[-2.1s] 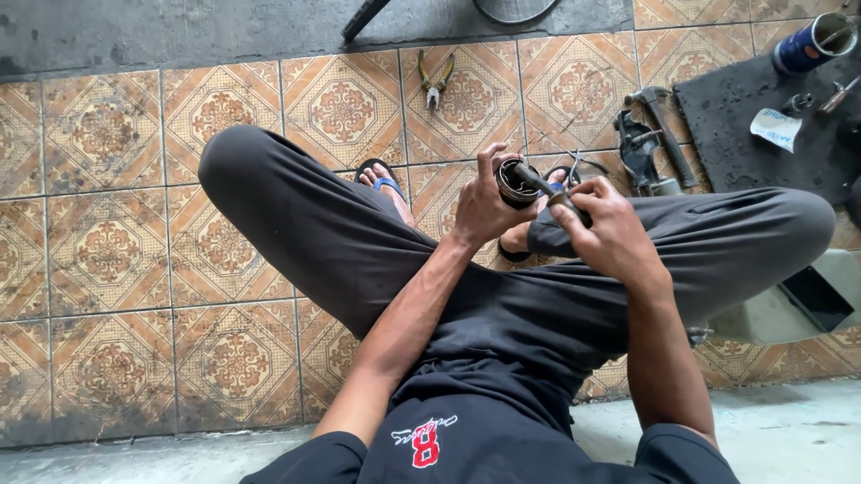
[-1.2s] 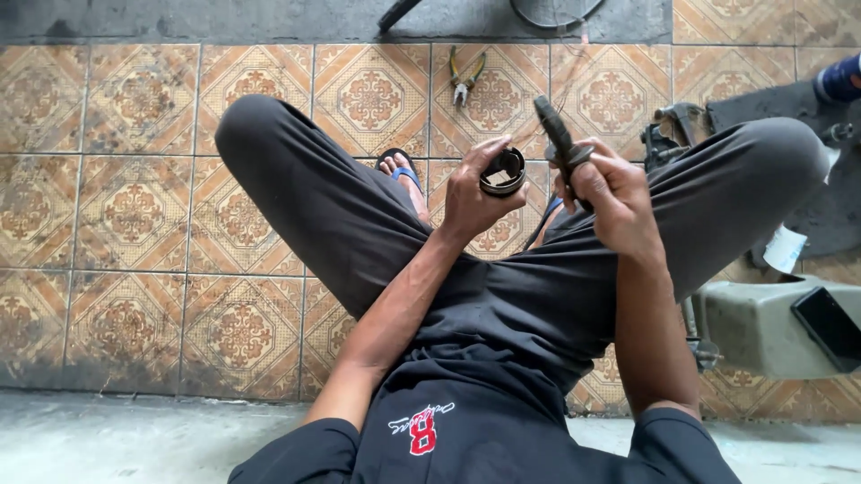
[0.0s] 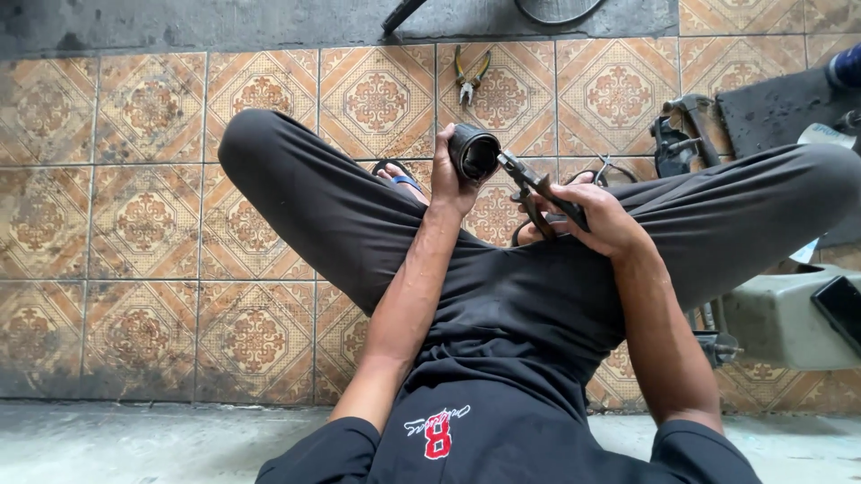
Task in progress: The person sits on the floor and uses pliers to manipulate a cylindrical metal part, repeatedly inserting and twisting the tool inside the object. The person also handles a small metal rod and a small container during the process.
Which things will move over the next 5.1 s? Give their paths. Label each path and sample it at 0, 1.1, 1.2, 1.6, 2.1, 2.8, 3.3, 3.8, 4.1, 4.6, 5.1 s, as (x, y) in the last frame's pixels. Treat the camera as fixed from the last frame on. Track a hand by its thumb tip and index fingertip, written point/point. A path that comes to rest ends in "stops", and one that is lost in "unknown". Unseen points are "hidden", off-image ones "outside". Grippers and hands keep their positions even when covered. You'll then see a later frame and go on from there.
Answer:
black cylindrical metal housing: (474, 152) (476, 155) (476, 154) (486, 158) (490, 162) (492, 165) (493, 167) (492, 165) (491, 164) (466, 152) (453, 151)
dark-handled combination pliers: (534, 190) (528, 189) (525, 190) (521, 191) (520, 188) (518, 190) (518, 190) (517, 191) (517, 192) (495, 198) (515, 197)
left hand: (455, 120)/(467, 134) (463, 124)/(470, 140) (463, 125)/(469, 142) (474, 127)/(477, 143) (482, 130)/(485, 148) (484, 135)/(482, 153) (486, 138)/(485, 155) (484, 137)/(483, 155) (484, 136)/(485, 154) (449, 119)/(460, 135) (430, 119)/(443, 145)
right hand: (551, 183)/(555, 202) (530, 180)/(529, 199) (525, 181)/(525, 202) (527, 174)/(520, 199) (531, 171)/(524, 194) (524, 173)/(518, 193) (522, 174)/(514, 196) (519, 178)/(516, 196) (517, 179)/(512, 198) (499, 207)/(503, 219) (519, 198)/(519, 215)

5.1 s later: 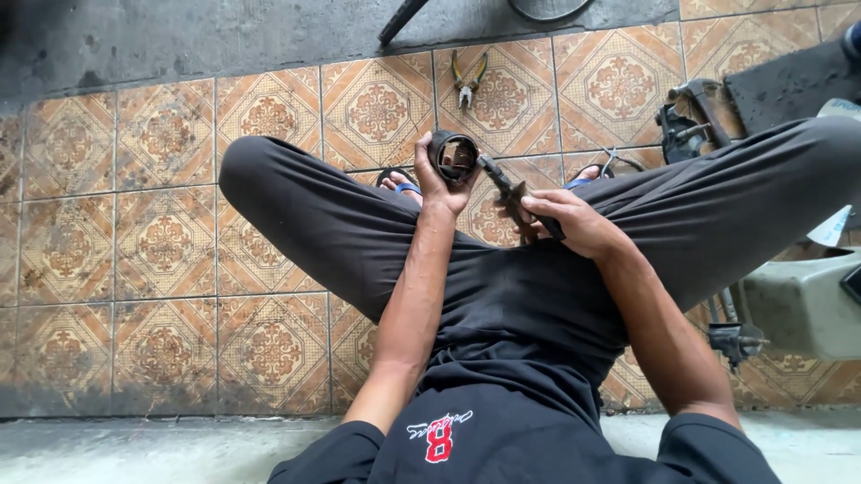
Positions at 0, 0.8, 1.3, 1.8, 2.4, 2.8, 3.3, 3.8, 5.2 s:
black cylindrical metal housing: (453, 157) (480, 160) (479, 161) (490, 159) (504, 152) (491, 161) (505, 170) (524, 182) (547, 152)
dark-handled combination pliers: (515, 199) (523, 193) (518, 200) (520, 199) (527, 195) (515, 199) (581, 135) (570, 159) (610, 109)
left hand: (428, 127)/(443, 151) (468, 131)/(480, 147) (467, 131)/(478, 148) (483, 126)/(488, 149) (502, 130)/(502, 149) (484, 133)/(492, 153) (516, 151)/(496, 142) (546, 183)/(526, 143) (567, 181)/(549, 107)
right hand: (519, 200)/(520, 217) (519, 208)/(534, 213) (516, 219)/(531, 220) (519, 206)/(529, 222) (526, 175)/(531, 209) (520, 209)/(539, 232) (597, 145)/(620, 170) (576, 166)/(607, 179) (631, 96)/(621, 137)

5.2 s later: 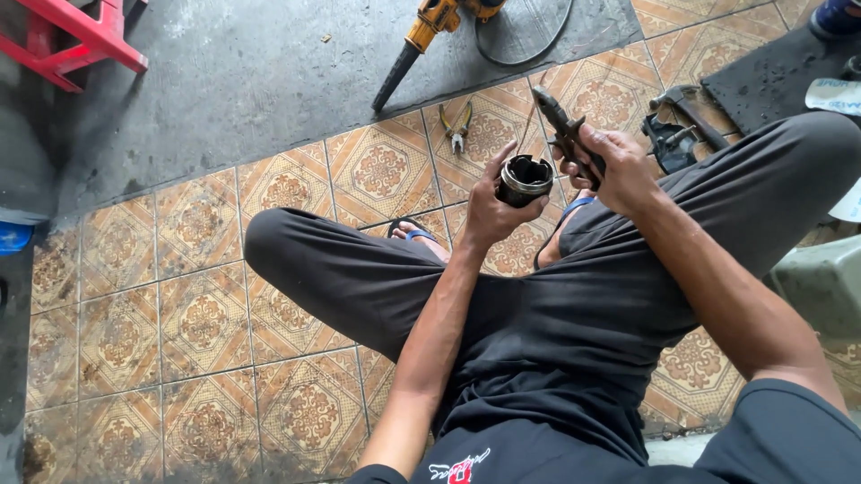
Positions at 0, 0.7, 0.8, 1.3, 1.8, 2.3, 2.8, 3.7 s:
black cylindrical metal housing: (523, 181) (523, 179) (517, 191) (517, 196) (514, 201) (491, 212) stops
dark-handled combination pliers: (568, 134) (562, 128) (602, 108) (576, 134) (548, 160) (561, 188) stops
left hand: (547, 204)/(516, 142) (550, 200)/(510, 137) (544, 213)/(507, 156) (540, 211)/(514, 170) (540, 209)/(518, 184) (492, 190)/(488, 202) (477, 186)/(483, 204) (482, 187)/(483, 203)
right hand: (583, 120)/(584, 157) (578, 112)/(580, 147) (616, 93)/(612, 122) (593, 129)/(586, 168) (558, 154)/(558, 195) (575, 180)/(579, 220) (577, 171)/(565, 189) (569, 174)/(559, 205)

